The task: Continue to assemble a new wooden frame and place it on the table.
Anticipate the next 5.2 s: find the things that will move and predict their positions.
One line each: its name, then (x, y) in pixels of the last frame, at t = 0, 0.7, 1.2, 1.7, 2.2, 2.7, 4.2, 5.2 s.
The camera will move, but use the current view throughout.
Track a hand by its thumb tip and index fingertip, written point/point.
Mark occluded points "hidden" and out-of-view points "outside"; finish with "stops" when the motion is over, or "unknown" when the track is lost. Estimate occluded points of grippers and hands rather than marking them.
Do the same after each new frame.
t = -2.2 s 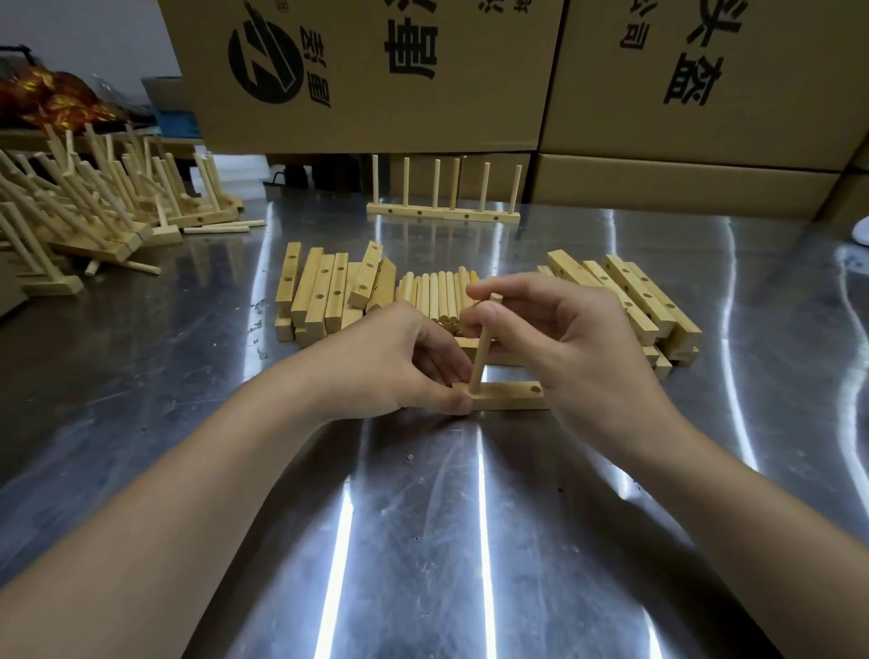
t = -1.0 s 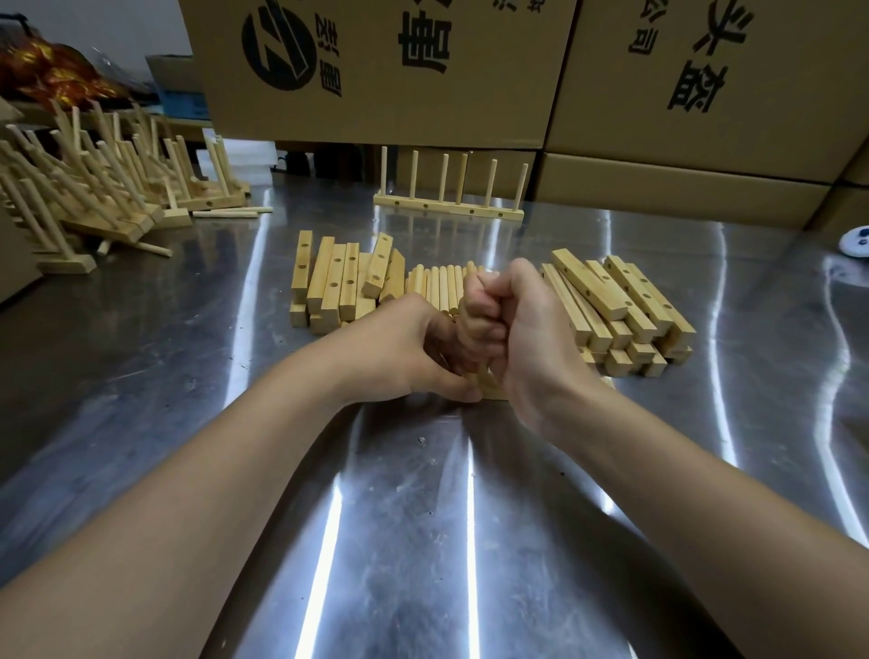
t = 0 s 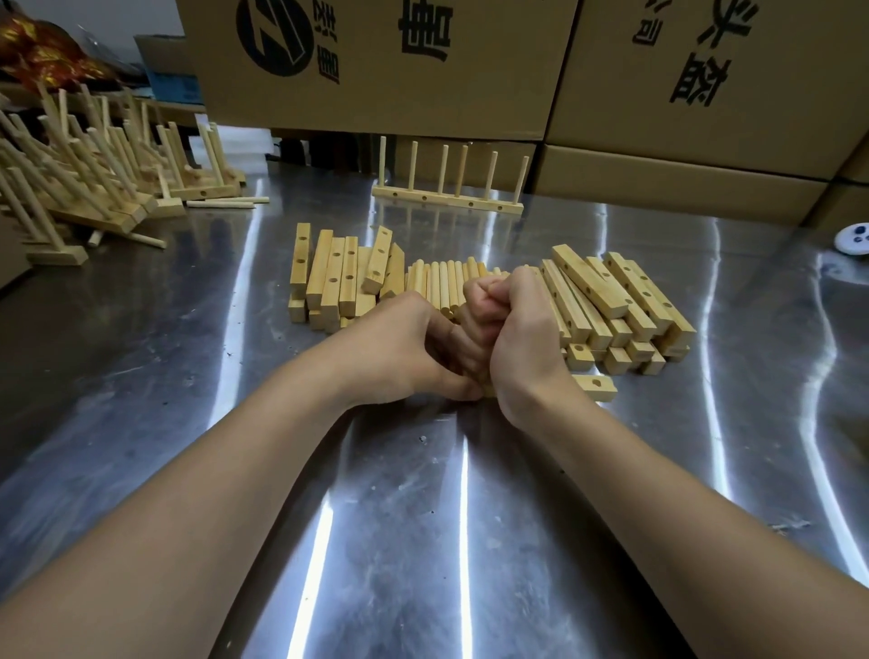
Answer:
wooden bar with three holes: (587, 387) (583, 380) (564, 375) (564, 370) (480, 374) (472, 368) (446, 367) (462, 364)
wooden dowel: hidden hidden hidden hidden (464, 326) (418, 315) (390, 315) (404, 315)
left hand: (478, 391)/(477, 378) (484, 391)/(473, 379) (474, 391)/(464, 377) (472, 389)/(475, 381) (454, 379)/(456, 363) (421, 371)/(406, 354) (394, 376)/(380, 358) (415, 376)/(395, 354)
right hand: (487, 286)/(499, 324) (486, 254)/(483, 309) (458, 291)/(489, 317) (464, 297)/(498, 316) (450, 264)/(457, 305) (566, 288)/(551, 274) (468, 319)/(465, 290) (515, 244)/(509, 243)

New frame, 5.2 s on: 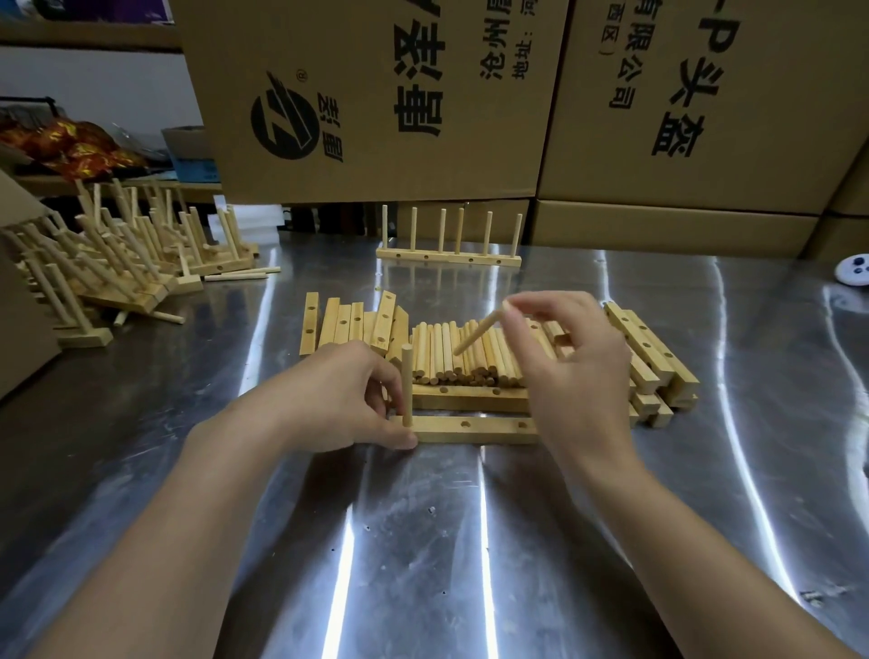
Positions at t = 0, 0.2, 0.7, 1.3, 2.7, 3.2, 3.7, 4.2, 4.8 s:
wooden dowel: (407, 386) (411, 390) (411, 390) (411, 390) (411, 390) (408, 384) (408, 382) (428, 393) (426, 393)
wooden dowel: (481, 329) (504, 304) (485, 299) (470, 299) (479, 343) (474, 381) (472, 384) (487, 422) (486, 431)
left hand: (422, 442)/(402, 421) (460, 360)/(442, 328) (438, 315)/(439, 291) (424, 291)/(428, 269) (446, 325)/(443, 300) (425, 408)/(439, 388) (429, 416)/(439, 396) (443, 445)/(449, 426) (439, 443)/(447, 424)
right hand: (511, 312)/(505, 311) (561, 291)/(545, 285) (523, 303)/(526, 282) (512, 329)/(512, 316) (479, 362)/(471, 369) (473, 403)/(465, 400) (471, 404)/(465, 403) (486, 353)/(481, 382) (491, 352)/(498, 387)

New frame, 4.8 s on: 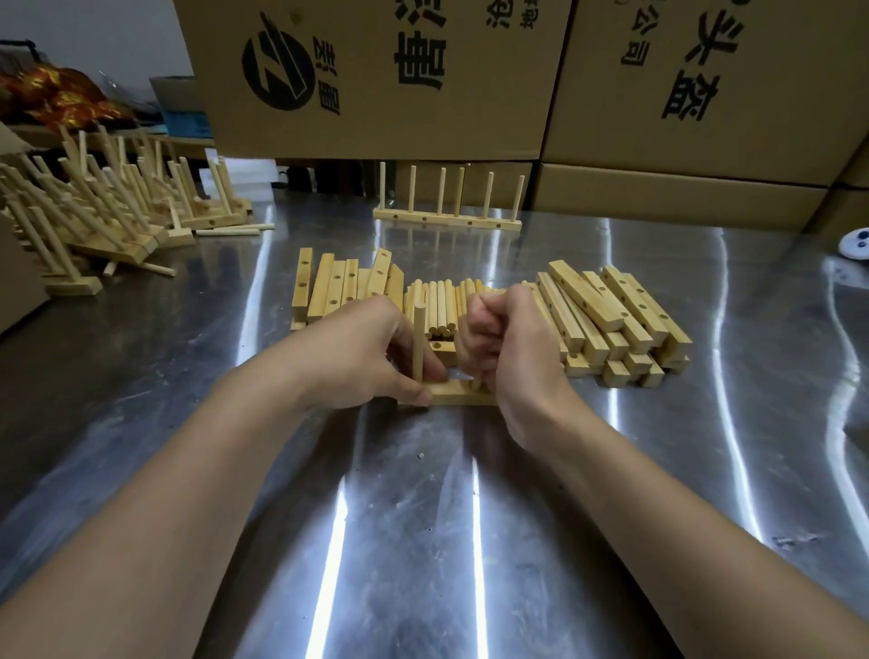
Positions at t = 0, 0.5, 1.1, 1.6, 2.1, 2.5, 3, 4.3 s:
wooden bar with three holes: (470, 394) (467, 394) (454, 387) (438, 390) stops
wooden dowel: (418, 344) (418, 347) (393, 340) (374, 341) (375, 341) (390, 339) (390, 339) hidden
wooden dowel: (477, 380) (467, 363) (458, 345) (438, 346) (439, 344) (447, 343) stops
wooden dowel: hidden hidden hidden hidden (531, 262) (497, 250) (480, 241) (510, 337)
left hand: (431, 396)/(439, 378) (429, 396)/(437, 378) (407, 391)/(422, 375) (392, 387)/(406, 370) (397, 392)/(410, 373) (471, 273)/(464, 231) (430, 256)/(428, 224) (465, 326)/(476, 306)
right hand: (485, 304)/(490, 338) (483, 303)/(490, 339) (568, 256)/(545, 272) (498, 345)/(497, 309) (587, 247)/(573, 246) (557, 250)/(536, 242) (531, 260)/(531, 237) (507, 329)/(507, 332)

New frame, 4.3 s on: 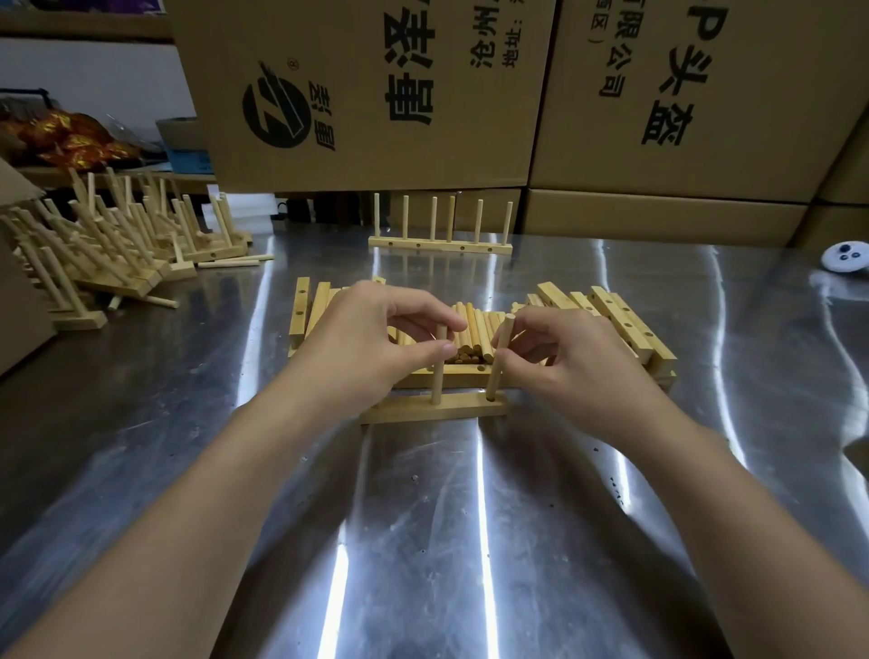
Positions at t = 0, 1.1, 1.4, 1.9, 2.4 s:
wooden dowel: (498, 359) (500, 362) (488, 395) hidden hidden
left hand: (454, 349)/(464, 330) (454, 350)/(465, 328) (453, 356)/(462, 307) (391, 412)/(395, 397) (390, 410)/(396, 398)
right hand: (496, 351)/(495, 354) (513, 306)/(478, 337) (493, 324)/(494, 358) (501, 328)/(504, 350) (498, 328)/(506, 353)

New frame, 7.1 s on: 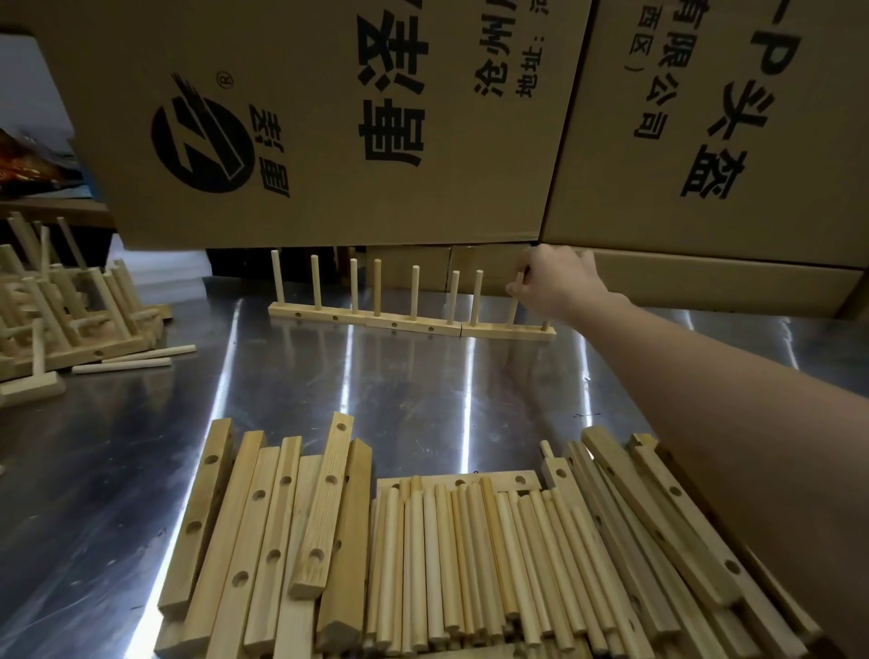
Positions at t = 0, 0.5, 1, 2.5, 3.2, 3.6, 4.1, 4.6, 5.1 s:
wooden bar with three holes: (197, 514) (197, 514) (197, 514) outside outside stops
wooden dowel: hidden hidden hidden hidden hidden hidden hidden (497, 647) outside

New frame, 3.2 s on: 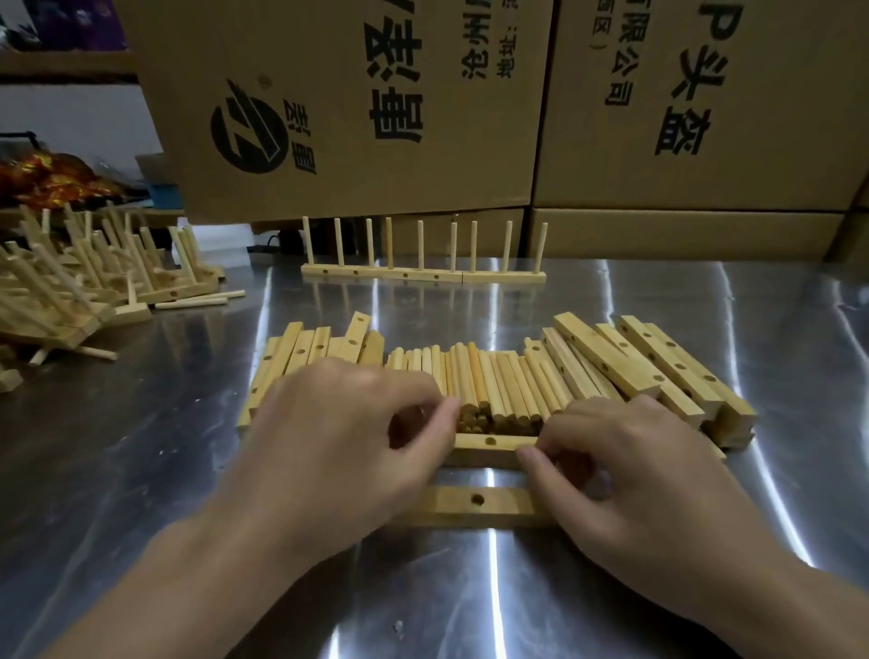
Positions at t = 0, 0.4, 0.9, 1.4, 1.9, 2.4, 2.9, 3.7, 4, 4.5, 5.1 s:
wooden bar with three holes: (477, 505) (477, 505) (477, 505) (477, 505) (477, 505) (477, 505) (477, 505) (477, 505) (486, 507) (538, 522) (522, 526)
wooden dowel: hidden hidden hidden (452, 343) (491, 358) (492, 357) (472, 374) (553, 380) (536, 409) (493, 450) (488, 459)
left hand: (465, 401)/(449, 430) (418, 396)/(407, 357) (434, 426)/(435, 387) (392, 299)/(415, 309) (421, 332)/(445, 315) (440, 317)/(456, 292) (425, 315)/(443, 315) (473, 427)/(469, 401) (410, 519)/(393, 496) (487, 533)/(466, 513) (487, 532)/(471, 510)
right hand: (522, 455)/(558, 496) (560, 413)/(558, 398) (553, 416)/(543, 405) (547, 406)/(542, 378) (537, 409)/(541, 394) (531, 420)/(520, 421) (510, 449)/(520, 414) (546, 398)/(537, 388) (530, 416)/(531, 420) (494, 469)/(482, 456) (487, 478)/(474, 469)

